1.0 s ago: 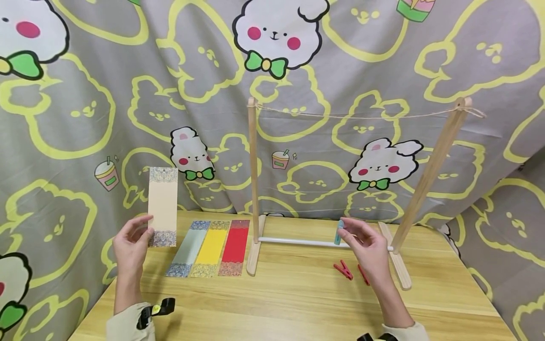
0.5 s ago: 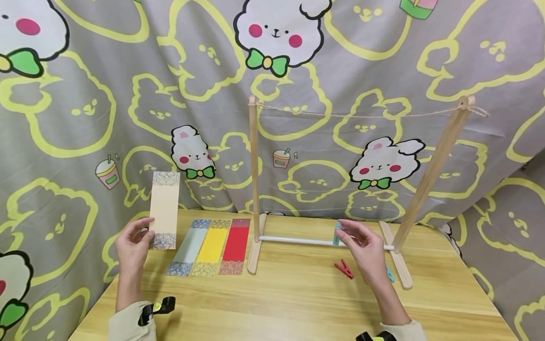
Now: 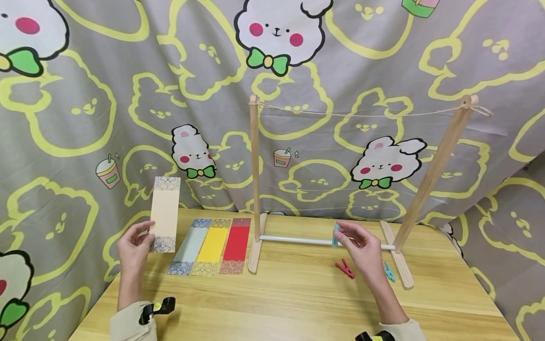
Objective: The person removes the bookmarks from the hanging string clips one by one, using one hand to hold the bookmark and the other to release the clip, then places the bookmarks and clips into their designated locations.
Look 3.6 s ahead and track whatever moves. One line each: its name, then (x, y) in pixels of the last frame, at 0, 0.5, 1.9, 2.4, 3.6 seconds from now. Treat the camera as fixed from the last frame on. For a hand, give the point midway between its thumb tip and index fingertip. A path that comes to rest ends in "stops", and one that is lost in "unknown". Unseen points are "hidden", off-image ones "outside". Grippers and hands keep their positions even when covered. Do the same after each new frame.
beige bookmark with patterned ends: (165, 214) (168, 220) (164, 234) (164, 237) (170, 244)
teal clothespin: (336, 236) (335, 238) (332, 248) (330, 256) (325, 263)
left hand: (150, 229) (150, 235) (143, 248) (145, 251) (151, 256)
right hand: (339, 230) (337, 232) (332, 242) (329, 248) (323, 257)

